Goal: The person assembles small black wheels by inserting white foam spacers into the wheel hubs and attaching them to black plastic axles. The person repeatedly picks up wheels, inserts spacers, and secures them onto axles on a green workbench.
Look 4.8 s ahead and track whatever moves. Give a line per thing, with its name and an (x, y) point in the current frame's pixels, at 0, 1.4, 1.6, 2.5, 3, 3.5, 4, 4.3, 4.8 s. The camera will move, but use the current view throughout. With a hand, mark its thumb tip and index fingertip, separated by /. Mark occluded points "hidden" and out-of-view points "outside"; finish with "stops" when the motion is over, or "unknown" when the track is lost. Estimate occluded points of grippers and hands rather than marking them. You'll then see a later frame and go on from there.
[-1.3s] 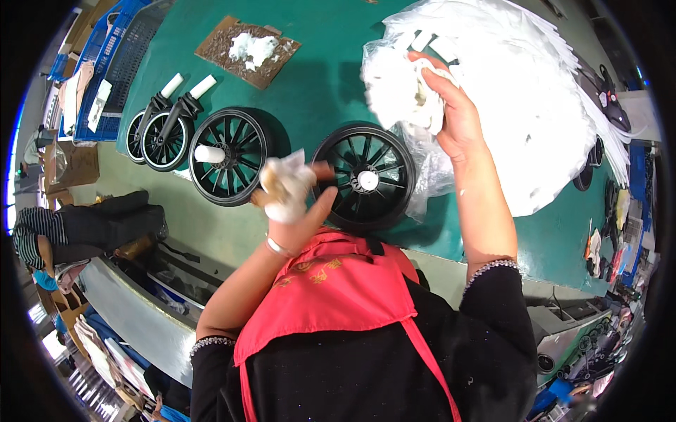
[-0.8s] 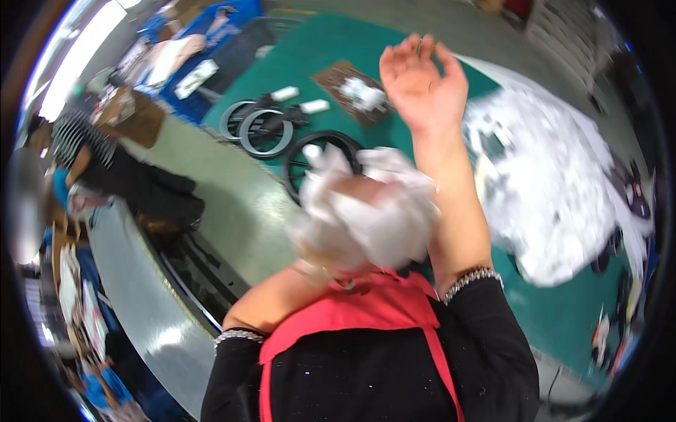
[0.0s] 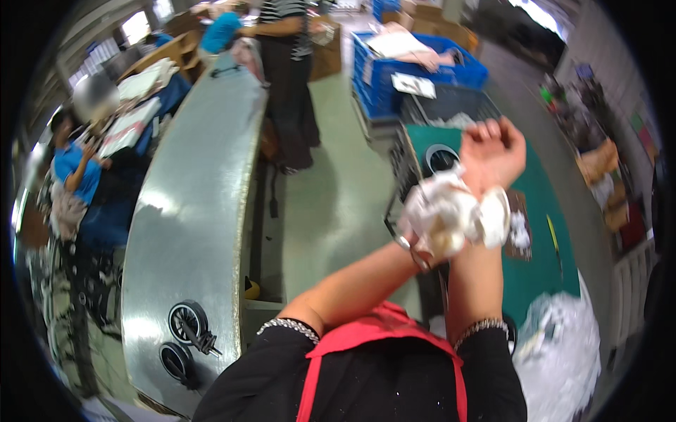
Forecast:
white cloth rag: (465, 214) (400, 233) (428, 224) (580, 327) (567, 332) stops
large black spoked wheel: (478, 257) (478, 257) (478, 257) (478, 257) (456, 257) (446, 243) (435, 205) (433, 203) (430, 201)
large black spoked wheel: (501, 337) (501, 337) (501, 337) (501, 337) (490, 342) (485, 342) (488, 329) (473, 337) (471, 201)
left hand: (463, 215)/(464, 189) (375, 205)/(376, 201) (354, 212)/(358, 211) (431, 285)/(431, 283) (425, 258)/(419, 259) (409, 250)/(408, 247) (400, 215)/(398, 210) (401, 212)/(401, 210) (417, 211)/(415, 213)
right hand: (508, 124)/(503, 128) (413, 208)/(409, 203) (445, 195)/(430, 188) (567, 329)/(581, 326) (469, 374)/(479, 382) (472, 379)/(472, 381) (483, 364)/(473, 365) (470, 370)/(466, 369) (450, 258)/(479, 229)

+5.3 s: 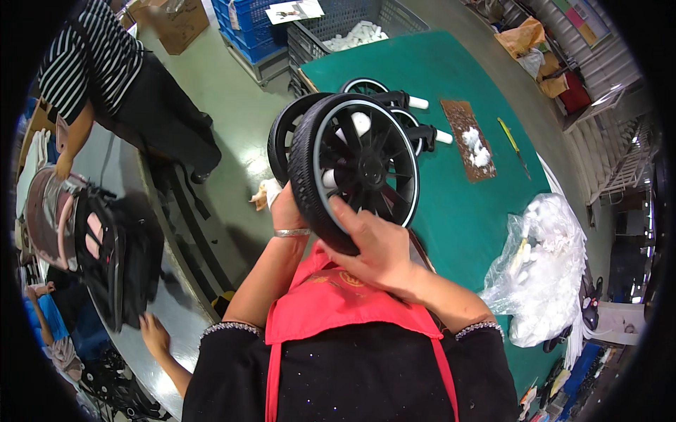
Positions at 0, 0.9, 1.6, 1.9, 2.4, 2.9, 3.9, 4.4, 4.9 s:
large black spoked wheel: (287, 139) (407, 68) (386, 44) (386, 44) (386, 44) (386, 44) hidden hidden hidden
large black spoked wheel: (356, 172) (416, 51) stops
small caster wheel with fork: (367, 90) (367, 90) (366, 89) (363, 67) stops
small caster wheel with fork: (407, 132) (407, 132) (389, 138) (376, 122) (376, 114) stops
left hand: (301, 171)/(307, 169) (375, 61)/(380, 65) (350, 122)/(357, 108) (332, 101)/(327, 83) (325, 145)/(318, 149) (294, 207)/(286, 210) (291, 226)/(290, 224) (488, 245)/(503, 236) (509, 246)/(503, 248)
right hand: (331, 245)/(334, 198) (383, 63)/(393, 44) (385, 156)/(391, 138) (376, 131)/(381, 115) (346, 152)/(338, 153) (301, 167)/(298, 176) (372, 321)/(354, 311) (458, 311)/(476, 322) (505, 312)/(513, 312)

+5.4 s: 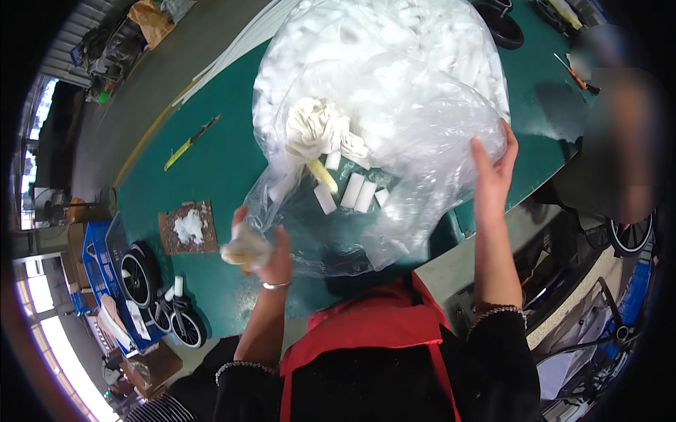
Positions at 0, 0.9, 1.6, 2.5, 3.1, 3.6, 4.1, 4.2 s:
large black spoked wheel: (631, 232) (631, 232) (482, 59) (245, 309) (212, 339) (226, 331) (243, 321) (246, 319)
left hand: (277, 229)/(251, 209) (237, 186)/(230, 180) (280, 245)/(280, 236) (207, 337)/(211, 321) (214, 347)/(198, 337) (238, 332)/(222, 321) (220, 331)/(208, 320) (220, 334)/(213, 326)
right hand: (480, 143)/(502, 124) (473, 222)/(477, 210) (484, 90)/(489, 65) (265, 309)/(260, 309) (343, 296)/(343, 309) (369, 287)/(366, 281) (493, 199)/(493, 189) (487, 170)/(490, 159)

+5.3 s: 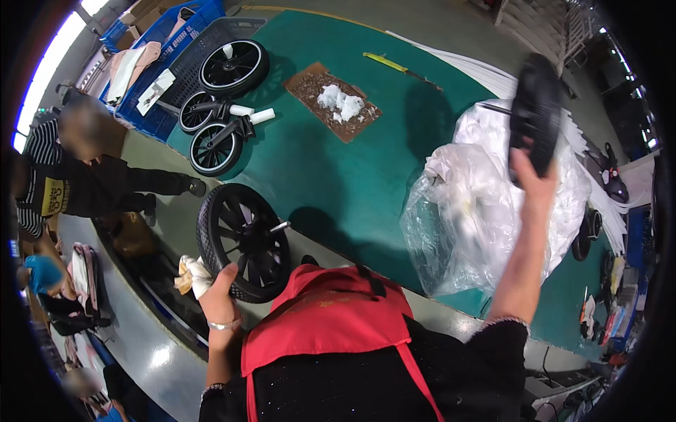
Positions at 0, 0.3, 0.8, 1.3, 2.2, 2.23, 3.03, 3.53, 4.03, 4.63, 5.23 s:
large black spoked wheel: (244, 242) (223, 233) (241, 185) (306, 83) (256, 120) (250, 125) (250, 140) stops
large black spoked wheel: (534, 118) (381, 77) (367, 83) (382, 84) (345, 159) (339, 170) (316, 188) stops
small caster wheel with fork: hidden hidden hidden hidden hidden hidden (254, 419) (255, 418) (260, 406) outside (204, 239)
small caster wheel with fork: hidden hidden hidden hidden hidden hidden outside outside outside outside (449, 235)
left hand: (233, 266)/(215, 248) (223, 259)/(207, 239) (249, 211)/(228, 189) (325, 104)/(310, 90) (234, 114)/(243, 112) (227, 110)/(237, 111) (291, 334)/(304, 335) (257, 407)/(263, 414) (270, 407)/(269, 392) (324, 417)/(320, 414) (239, 214)/(257, 225)
right hand: (518, 154)/(528, 144) (374, 111)/(384, 103) (364, 118)/(369, 107) (374, 120)/(380, 106) (327, 190)/(346, 184) (327, 190)/(338, 187) outside outside (267, 421)/outside (304, 420)/(305, 415) (412, 231)/(432, 224)

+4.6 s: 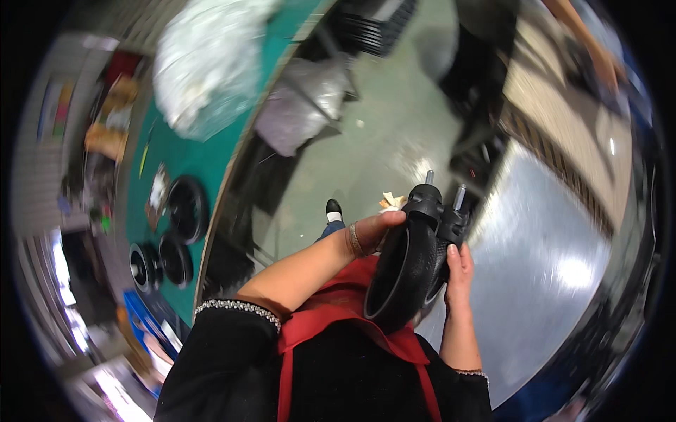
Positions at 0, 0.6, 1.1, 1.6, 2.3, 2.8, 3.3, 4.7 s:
small caster wheel with fork: (404, 266) (162, 285) (202, 289) (201, 289) (172, 295) (181, 304) (178, 297) (160, 299)
small caster wheel with fork: (444, 253) (156, 117) (149, 134) (134, 148) (120, 213) (127, 218) (145, 183) (140, 181)
left hand: (397, 213)/(426, 218) (165, 260)/(176, 250) (202, 288)/(213, 269) (197, 285)/(207, 257) (167, 292)/(170, 257) (179, 308)/(178, 269) (170, 299)/(173, 264) (159, 256)/(166, 252)
right hand: (448, 245)/(444, 241) (169, 140)/(161, 128) (163, 144)/(156, 141) (145, 158)/(137, 150) (134, 218)/(121, 211) (140, 224)/(128, 215) (148, 190)/(143, 181) (142, 190)/(140, 177)

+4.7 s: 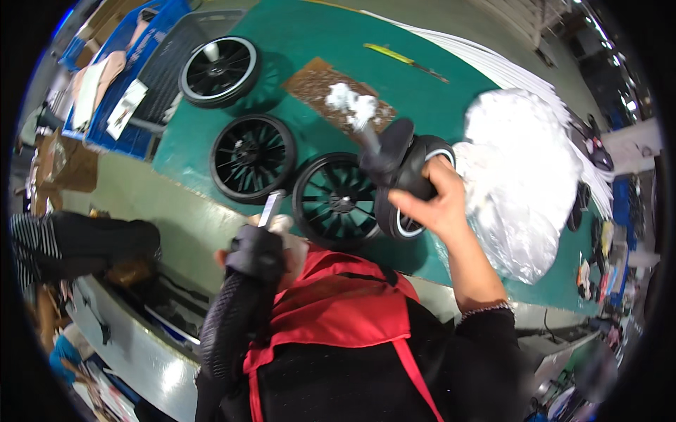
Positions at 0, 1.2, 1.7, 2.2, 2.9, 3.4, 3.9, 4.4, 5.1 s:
small caster wheel with fork: (238, 306) (267, 324) (344, 356) (329, 364) (318, 355) (325, 361) (334, 373) (190, 276) (191, 175)
small caster wheel with fork: (412, 181) (430, 180) stops
white foam sleeve: hidden hidden (498, 218) (467, 297) (420, 273) (446, 280) (441, 321) (169, 193) (197, 117)
white foam sleeve: hidden hidden hidden (453, 313) (447, 295) (470, 289) (425, 281) (390, 273) (287, 151)
left hand: (283, 223)/(295, 234) (302, 266)/(309, 268) (352, 313)/(368, 278) (324, 331)/(354, 300) (349, 324)/(361, 313) (351, 323)/(368, 321) (342, 305)/(371, 314) (160, 221)/(188, 225) (197, 144)/(178, 139)
right hand: (399, 194)/(419, 182) (520, 204)/(519, 198) (494, 225)/(499, 213) (462, 304)/(462, 284) (432, 278)/(400, 258) (446, 294)/(427, 272) (431, 329)/(415, 321) (381, 277)/(377, 268) (286, 163)/(288, 148)

